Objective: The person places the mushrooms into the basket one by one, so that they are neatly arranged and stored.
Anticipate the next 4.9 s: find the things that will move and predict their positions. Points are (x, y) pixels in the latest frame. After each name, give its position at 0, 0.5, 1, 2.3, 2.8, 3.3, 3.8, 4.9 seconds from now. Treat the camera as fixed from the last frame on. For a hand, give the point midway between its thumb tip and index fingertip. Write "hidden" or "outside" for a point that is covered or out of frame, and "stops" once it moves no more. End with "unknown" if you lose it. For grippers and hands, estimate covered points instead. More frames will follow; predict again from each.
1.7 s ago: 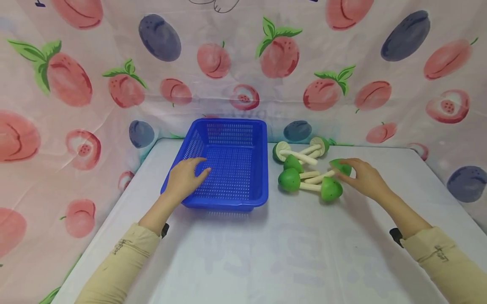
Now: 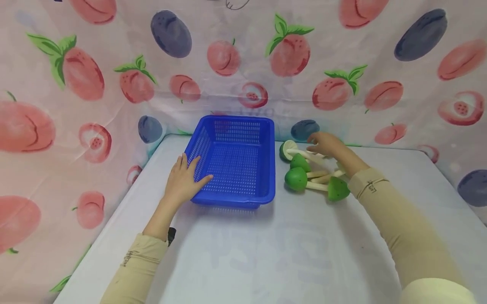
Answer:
green-capped toy mushroom: (295, 152) (295, 152) (294, 151) (294, 124) (273, 118) (261, 114) (242, 113) (217, 121)
right hand: (309, 146) (305, 148) (306, 156) (308, 128) (288, 122) (275, 119) (256, 115) (229, 127)

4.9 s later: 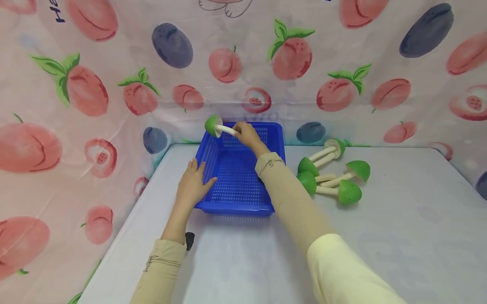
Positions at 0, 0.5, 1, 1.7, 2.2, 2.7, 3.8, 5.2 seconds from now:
green-capped toy mushroom: (221, 127) (230, 144) stops
right hand: (233, 132) (243, 144) (245, 148) (244, 147) (227, 136) (216, 120) (217, 153) (335, 180)

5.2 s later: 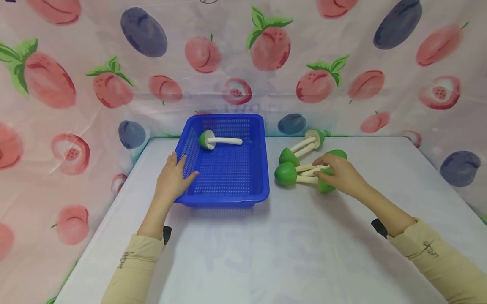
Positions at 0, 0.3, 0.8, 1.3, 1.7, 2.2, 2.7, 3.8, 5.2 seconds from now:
green-capped toy mushroom: (319, 182) (319, 182) (319, 182) (319, 182) (324, 181) (338, 178) (339, 168) (295, 142) (234, 128)
right hand: (314, 170) (322, 173) (320, 173) (320, 176) (325, 176) (340, 173) (341, 165) (297, 140) (236, 123)

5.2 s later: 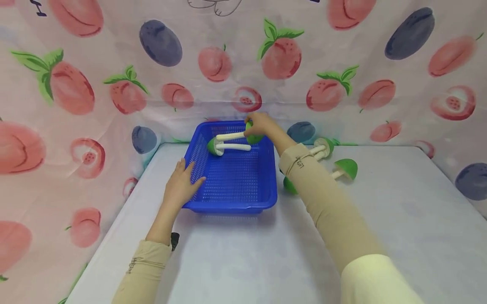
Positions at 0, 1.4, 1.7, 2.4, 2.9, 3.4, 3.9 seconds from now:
green-capped toy mushroom: (244, 134) (244, 152) (243, 152) (243, 149) (248, 148) stops
right hand: (246, 129) (246, 145) (246, 144) (249, 140) (247, 139) (235, 131) (233, 129)

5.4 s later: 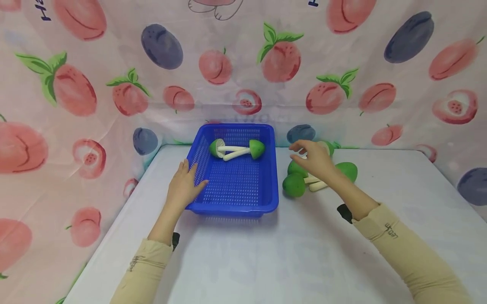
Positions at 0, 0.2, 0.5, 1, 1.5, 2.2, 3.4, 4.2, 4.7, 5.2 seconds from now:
green-capped toy mushroom: (300, 184) (300, 184) (300, 184) (300, 184) (301, 183) (301, 184) (306, 153) (279, 132) (251, 115) (233, 115)
right hand: (292, 153) (302, 159) (309, 170) (319, 173) (313, 176) (313, 178) (309, 160) (280, 138) (258, 124) (240, 126)

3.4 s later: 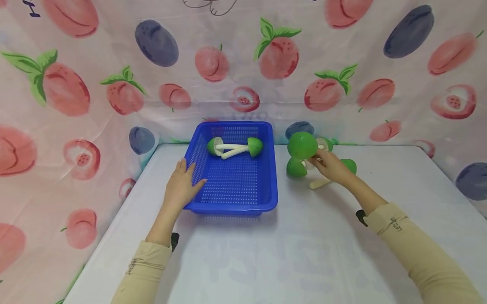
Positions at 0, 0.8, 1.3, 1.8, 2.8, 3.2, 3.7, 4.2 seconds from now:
green-capped toy mushroom: (305, 152) (277, 130) (249, 114) (231, 113) (216, 122) (214, 125) (209, 138) (213, 152)
right hand: (308, 158) (279, 136) (256, 122) (237, 124) (221, 130) (220, 134) (222, 145) (227, 152)

